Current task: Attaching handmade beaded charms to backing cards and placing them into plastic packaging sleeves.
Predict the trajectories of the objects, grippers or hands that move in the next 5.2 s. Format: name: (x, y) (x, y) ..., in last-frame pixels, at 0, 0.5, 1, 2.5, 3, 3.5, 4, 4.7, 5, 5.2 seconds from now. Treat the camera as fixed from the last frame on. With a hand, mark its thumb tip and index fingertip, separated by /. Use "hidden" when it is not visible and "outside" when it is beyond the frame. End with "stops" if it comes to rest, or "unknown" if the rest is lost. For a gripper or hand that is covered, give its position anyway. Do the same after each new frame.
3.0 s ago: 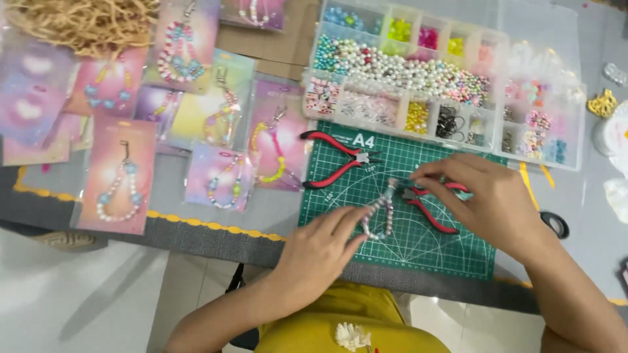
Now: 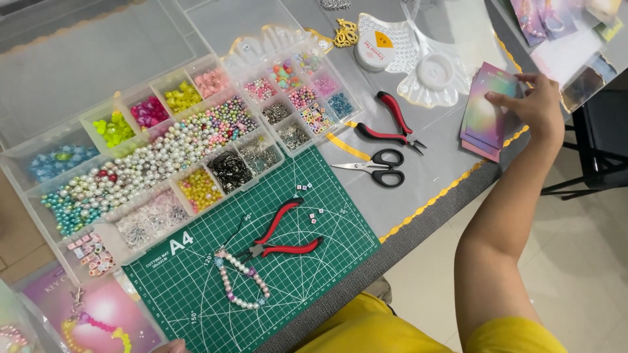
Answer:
pearl bead charm with blue stars, purple beads and black cord: (241, 280) (241, 280) (241, 280) (241, 280) (230, 292) (204, 281) (215, 340) (214, 330) stops
rainbow gradient key chain backing card: (489, 106) (527, 92) (412, 148) (194, 335) (197, 332) (190, 332) stops
red-handled cutting pliers: (282, 238) (282, 238) (282, 238) (306, 187) (283, 231) stops
right hand: (488, 95)/(526, 76) (530, 79)/(553, 75) (411, 141)/(405, 128) (234, 223)/(233, 219) (249, 237)/(248, 232) (246, 254)/(245, 246) (180, 308)/(176, 298) (174, 296)/(166, 289) stops

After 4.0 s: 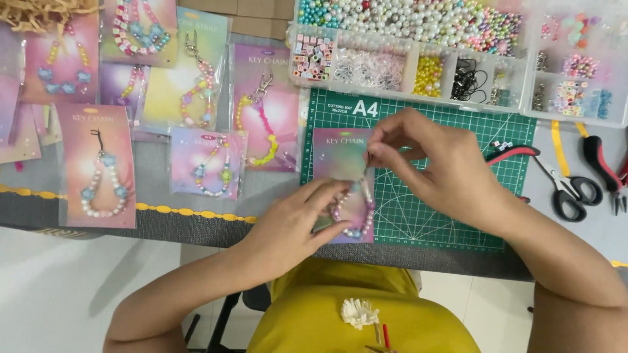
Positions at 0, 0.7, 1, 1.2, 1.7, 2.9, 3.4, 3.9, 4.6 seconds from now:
pearl bead charm with blue stars, purple beads and black cord: (353, 206) (341, 198) (339, 200) (338, 200) (336, 201) stops
left hand: (349, 226)/(351, 193) (320, 224)/(328, 216) (311, 208)/(323, 212) (315, 216)/(320, 211) (306, 190)/(315, 188) (324, 175)/(309, 175) (290, 188)/(308, 195) (307, 208)/(310, 210) (308, 214)/(307, 212)
right hand: (379, 157)/(377, 145) (350, 145)/(346, 134) (345, 140)/(344, 129) (344, 142)/(341, 132) (341, 147)/(339, 135) (331, 151)/(329, 143) (331, 148)/(329, 139) stops

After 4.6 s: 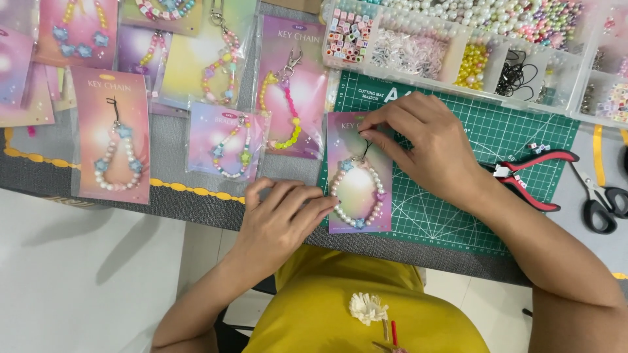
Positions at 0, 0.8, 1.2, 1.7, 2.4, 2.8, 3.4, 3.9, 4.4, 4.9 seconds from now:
left hand: (330, 204)/(331, 202) (364, 265)/(362, 223) (353, 241)/(347, 217) (345, 242)/(335, 220) (345, 246)/(341, 218) (336, 235)/(335, 220) (317, 183)/(329, 185) (341, 171)/(341, 164) (353, 111)/(346, 108) (358, 140)/(356, 118)
right hand: (363, 134)/(364, 127) (367, 131)/(365, 122) (370, 130)/(370, 122) (375, 128)/(375, 121) (375, 128)/(375, 119) (375, 126)/(375, 118) (368, 130)/(370, 122) (369, 132)/(369, 122) (375, 132)/(372, 121) (376, 137)/(371, 126)

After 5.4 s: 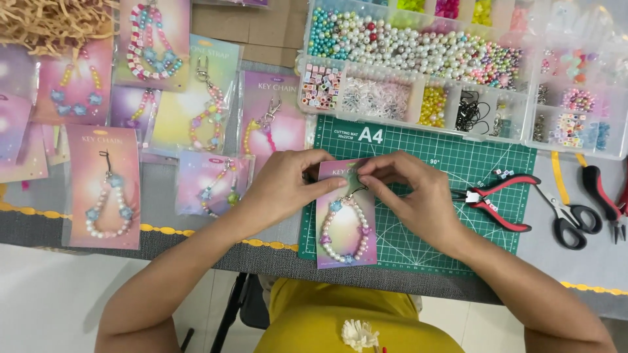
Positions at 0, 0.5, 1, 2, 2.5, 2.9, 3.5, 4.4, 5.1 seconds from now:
pearl bead charm with blue stars, purple beads and black cord: (345, 229) (351, 224) (354, 228) (352, 227) (357, 220) (358, 221) (359, 222) (364, 225) (364, 222)
left hand: (340, 182)/(338, 169) (341, 178)/(340, 170) (344, 180)/(345, 171) (378, 200)/(366, 177) (362, 184)/(358, 170) (356, 173)/(352, 169) (358, 178)/(354, 162) (344, 185)/(338, 165) (350, 184)/(344, 165)
right hand: (364, 179)/(362, 169) (365, 177)/(361, 173) (365, 179)/(365, 175) (364, 190)/(377, 167) (361, 191)/(365, 174) (368, 189)/(367, 168) (369, 183)/(362, 175) stops

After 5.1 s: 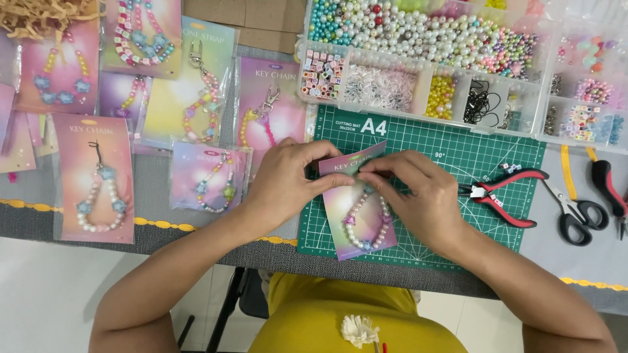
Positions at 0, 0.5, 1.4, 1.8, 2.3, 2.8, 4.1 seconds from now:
pearl bead charm with blue stars, purple beads and black cord: (367, 220) (368, 218) (366, 224) (364, 218) (360, 225) (357, 238) (357, 237)
rainbow gradient key chain backing card: (358, 202) (359, 205) (359, 213) (358, 208) (362, 208) (355, 222) (359, 221)
left hand: (353, 180)/(347, 159) (355, 187)/(344, 166) (339, 178)/(355, 176) (355, 197)/(362, 174) (352, 189)/(353, 190) (358, 201)/(370, 183) (346, 213)/(349, 197)
right hand: (361, 171)/(365, 167) (366, 166)/(384, 152) (368, 181)/(380, 164) (375, 177)/(390, 169) (389, 195)/(385, 198) (385, 203)/(378, 205) (369, 215)/(374, 194)

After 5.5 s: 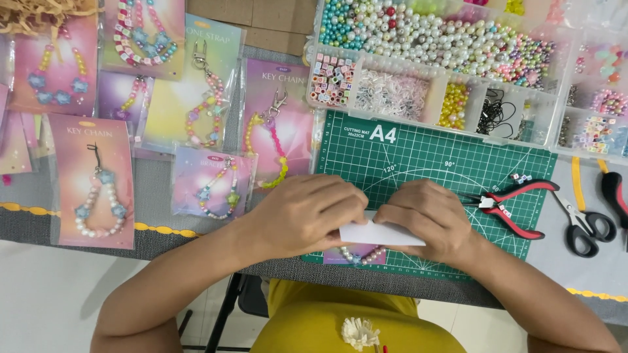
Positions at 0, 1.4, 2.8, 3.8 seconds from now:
pearl bead charm with blue stars, purple beads and black cord: (361, 254) (363, 232) (365, 236) (366, 236)
rainbow gradient key chain backing card: (368, 237) (368, 208) (363, 210) (362, 209)
left hand: (364, 225)/(363, 215) (379, 189)/(368, 181) (366, 186)/(356, 158) (355, 183)/(354, 173)
right hand: (373, 230)/(374, 213) (385, 189)/(388, 173) (387, 190)/(392, 162) (381, 188)/(425, 160)

